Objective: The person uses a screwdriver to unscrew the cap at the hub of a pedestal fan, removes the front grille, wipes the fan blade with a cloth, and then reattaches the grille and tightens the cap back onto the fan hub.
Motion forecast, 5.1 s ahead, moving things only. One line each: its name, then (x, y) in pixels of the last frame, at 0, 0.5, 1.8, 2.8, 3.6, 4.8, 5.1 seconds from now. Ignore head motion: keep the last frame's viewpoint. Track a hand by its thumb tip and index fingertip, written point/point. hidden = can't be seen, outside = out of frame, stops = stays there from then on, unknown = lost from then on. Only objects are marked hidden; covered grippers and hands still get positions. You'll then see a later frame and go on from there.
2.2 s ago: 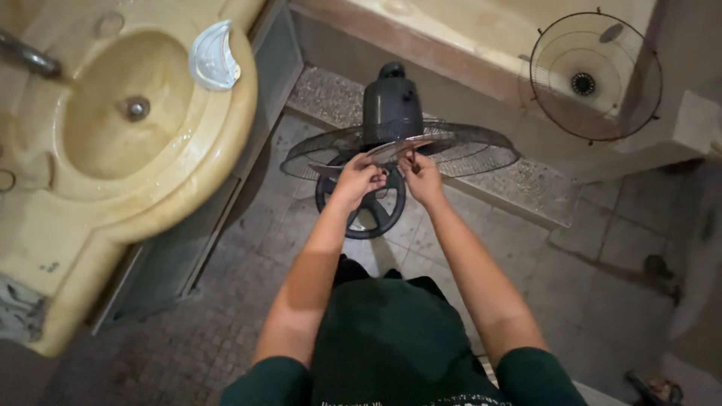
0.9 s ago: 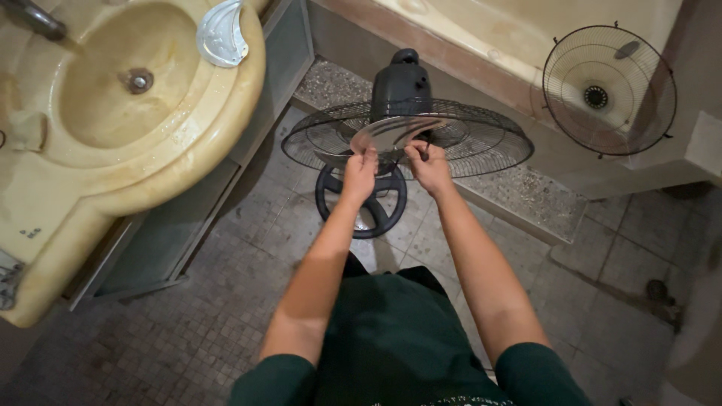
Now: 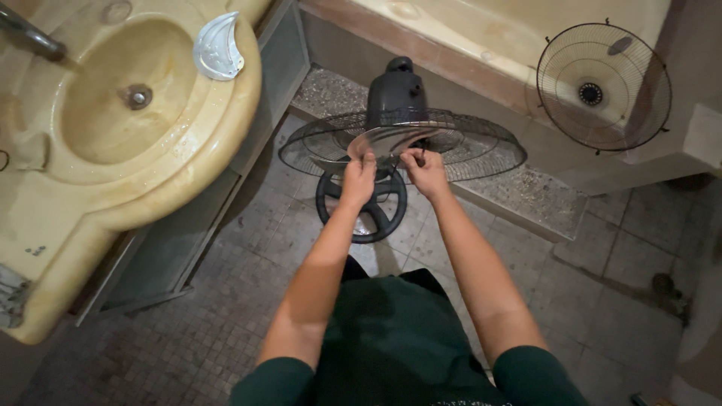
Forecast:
black pedestal fan: (397, 129) (398, 130) (400, 136) (399, 143) (397, 134) (402, 112) (402, 110)
translucent fan blade: (388, 144) (388, 147) (391, 152) (393, 163) (393, 155) (398, 129) (395, 127)
yellow-handled screwdriver: (421, 159) (420, 161) (422, 167) hidden hidden hidden (399, 148)
left hand: (373, 144)/(378, 165) (372, 147)/(375, 167) (373, 153)/(381, 170) (379, 175)/(395, 161) (386, 161)/(396, 156) (390, 141)/(388, 132) (390, 136)/(392, 127)
right hand: (395, 146)/(394, 151) (394, 147)/(395, 147) (396, 153)/(395, 156) (385, 198)/(384, 185) (382, 163)/(386, 162) (391, 143)/(390, 133) (399, 156)/(398, 142)

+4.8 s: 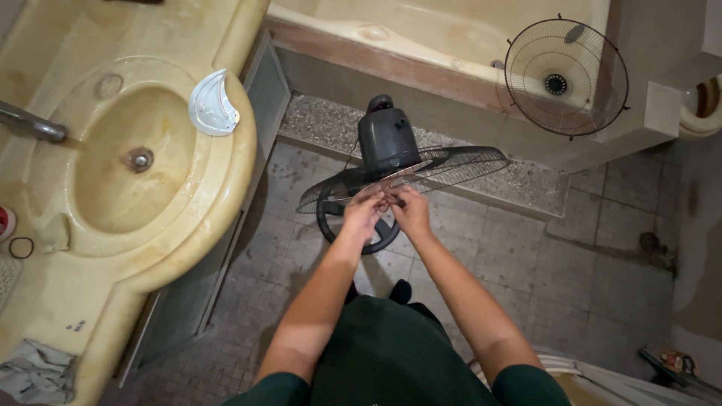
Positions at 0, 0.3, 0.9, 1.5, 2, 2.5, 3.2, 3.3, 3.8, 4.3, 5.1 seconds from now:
black pedestal fan: (391, 161) (390, 157) (389, 154) (388, 150) (393, 143) (396, 139) (400, 137) (401, 139) (401, 142) (408, 142) (410, 142)
translucent fan blade: (390, 179) (387, 176) (384, 171) (386, 167) (389, 159) (389, 155) (395, 152) (398, 154) (401, 156) (408, 157) (409, 158)
yellow-handled screwdriver: hidden (396, 200) (395, 213) (393, 206) (396, 199) (399, 192) (410, 189) (411, 189) (413, 194) stops
left hand: (384, 191)/(380, 181) (383, 186)/(383, 176) (379, 183)/(377, 169) (379, 180)/(376, 167) (385, 171)/(380, 155) (388, 165)/(387, 158) (389, 164)/(388, 160) (390, 165)/(390, 164) (393, 169)/(392, 165) (399, 169)/(397, 166) (399, 170)/(398, 166)
right hand: (388, 197)/(385, 188) (397, 208)/(394, 195) (394, 224)/(392, 203) (393, 218)/(391, 200) (393, 212)/(394, 191) (397, 205)/(398, 184) (408, 193)/(412, 197) (411, 188)/(410, 196) (408, 200)/(415, 200) (421, 193)/(411, 202) (411, 203)/(416, 203)

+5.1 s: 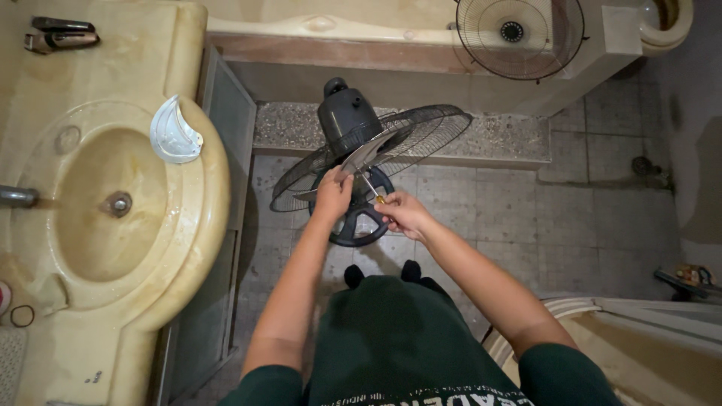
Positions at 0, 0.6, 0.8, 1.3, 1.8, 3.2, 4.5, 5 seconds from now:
black pedestal fan: (357, 142) (355, 149) (354, 147) (352, 152) (348, 158) (370, 150) (375, 156) (374, 155)
translucent fan blade: (360, 159) (360, 166) (359, 164) (355, 170) (352, 177) (379, 167) (387, 173) (386, 172)
yellow-handled screwdriver: (377, 195) (377, 208) (375, 202) (372, 206) (372, 216) (392, 192) (407, 196) (403, 194)
left hand: (352, 173)/(351, 169) (351, 180)/(349, 172) (349, 180)/(350, 174) (348, 185)/(348, 177) (345, 191)/(342, 179) (369, 183)/(371, 172) (385, 184)/(387, 171) (383, 181)/(385, 171)
right hand: (372, 205)/(379, 202) (377, 201)/(377, 209) (371, 204)/(374, 208) (372, 209)/(373, 211) (374, 211)/(365, 220) (394, 198)/(388, 189) (409, 206)/(404, 190) (404, 200)/(398, 188)

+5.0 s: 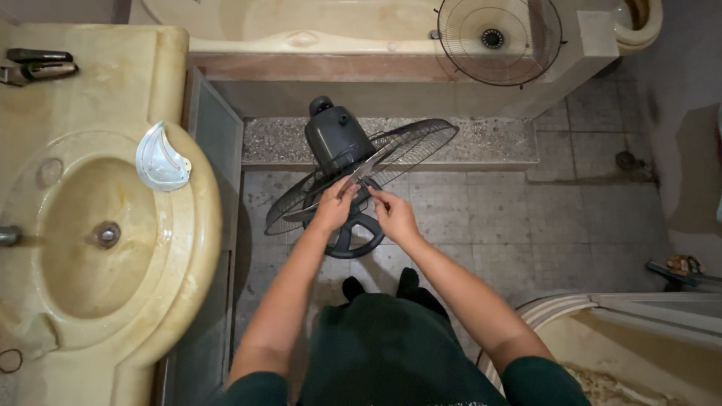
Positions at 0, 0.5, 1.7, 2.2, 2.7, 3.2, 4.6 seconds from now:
black pedestal fan: (346, 159) (361, 153) (389, 120) (389, 120) (389, 120) (389, 120) (341, 132)
translucent fan blade: (357, 175) (370, 170) (385, 152) hidden hidden hidden (326, 169)
yellow-handled screwdriver: (376, 195) (394, 192) (347, 218) (227, 301) (133, 354) (119, 362) hidden
left hand: (355, 184)/(357, 174) (366, 181)/(367, 171) (346, 232)/(344, 229) (235, 322)/(231, 323) (147, 376)/(141, 376) (149, 382)/(145, 382) (332, 232)/(332, 229)
right hand: (377, 202)/(370, 190) (393, 200)/(396, 187) (352, 220)/(338, 215) (229, 300)/(229, 297) (141, 359)/(143, 351) (127, 365)/(132, 356) (335, 175)/(324, 162)

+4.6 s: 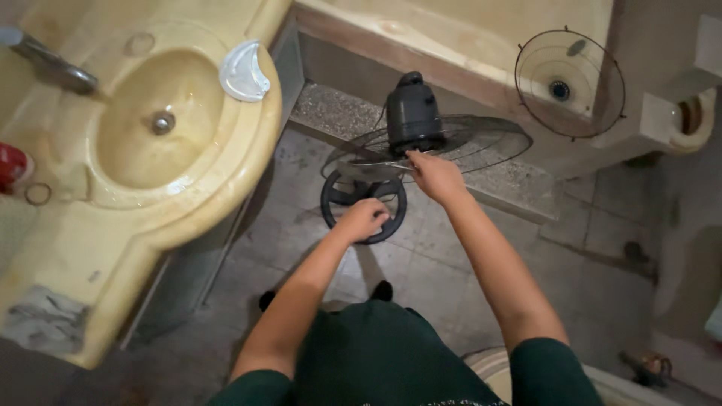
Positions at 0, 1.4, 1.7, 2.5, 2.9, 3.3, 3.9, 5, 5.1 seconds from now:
black pedestal fan: (416, 138) (402, 157) (401, 157) (398, 157) (398, 152) (396, 152) (395, 151) stops
translucent fan blade: (400, 161) (398, 172) (396, 173) (394, 172) (387, 167) (387, 166) (387, 165) (402, 156) (401, 157)
yellow-handled screwdriver: hidden (440, 186) (432, 185) (429, 178) (431, 178) (422, 200) (419, 195) (425, 187) (425, 188)
left hand: (389, 216)/(388, 214) (407, 172)/(408, 173) (404, 174)/(403, 172) (405, 174)/(401, 169) (406, 167)/(406, 164) (405, 167)/(403, 163) (405, 166)/(403, 162) (409, 158)/(405, 157) (409, 157)/(407, 156)
right hand: (412, 167)/(407, 152) (418, 179)/(421, 174) (413, 179)/(417, 171) (407, 172)/(414, 160) (420, 179)/(424, 173) (418, 209)/(419, 190) (415, 206)/(416, 187) (417, 189)/(425, 189) (420, 187)/(425, 190)

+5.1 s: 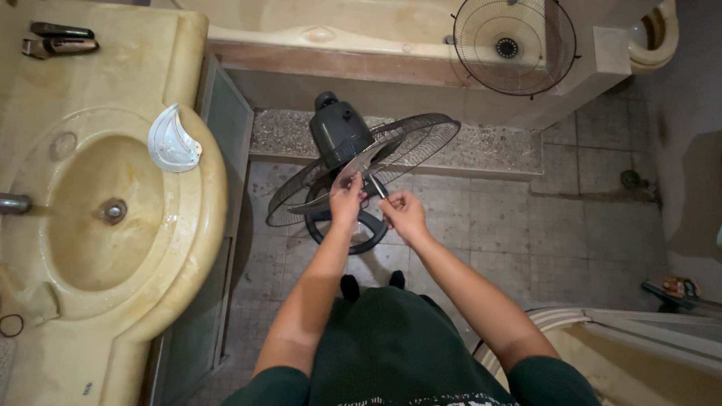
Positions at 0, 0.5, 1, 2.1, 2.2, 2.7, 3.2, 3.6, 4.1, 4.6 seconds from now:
black pedestal fan: (350, 153) (349, 155) (350, 151) (358, 146) (358, 146) (362, 144) (357, 145) stops
translucent fan blade: (354, 168) (358, 171) (359, 167) (367, 161) (367, 160) (369, 159) (364, 160) stops
yellow-handled screwdriver: (384, 196) (390, 197) (387, 186) (395, 188) (393, 188) (395, 184) (389, 191) (385, 204) stops
left hand: (359, 169)/(358, 168) (365, 174)/(363, 170) (364, 171)/(366, 164) (367, 165)/(367, 156) (369, 164)/(367, 156) (369, 164)/(369, 154) (365, 166)/(365, 156) (361, 172)/(361, 160) stops
right hand: (378, 197)/(385, 198) (395, 187)/(385, 201) (390, 200)/(387, 184) (393, 177)/(383, 177) (395, 176)/(383, 184) (397, 182)/(391, 185) (383, 191)/(385, 193) (384, 194)/(373, 198) (385, 189)/(378, 199) (381, 197)/(381, 200)

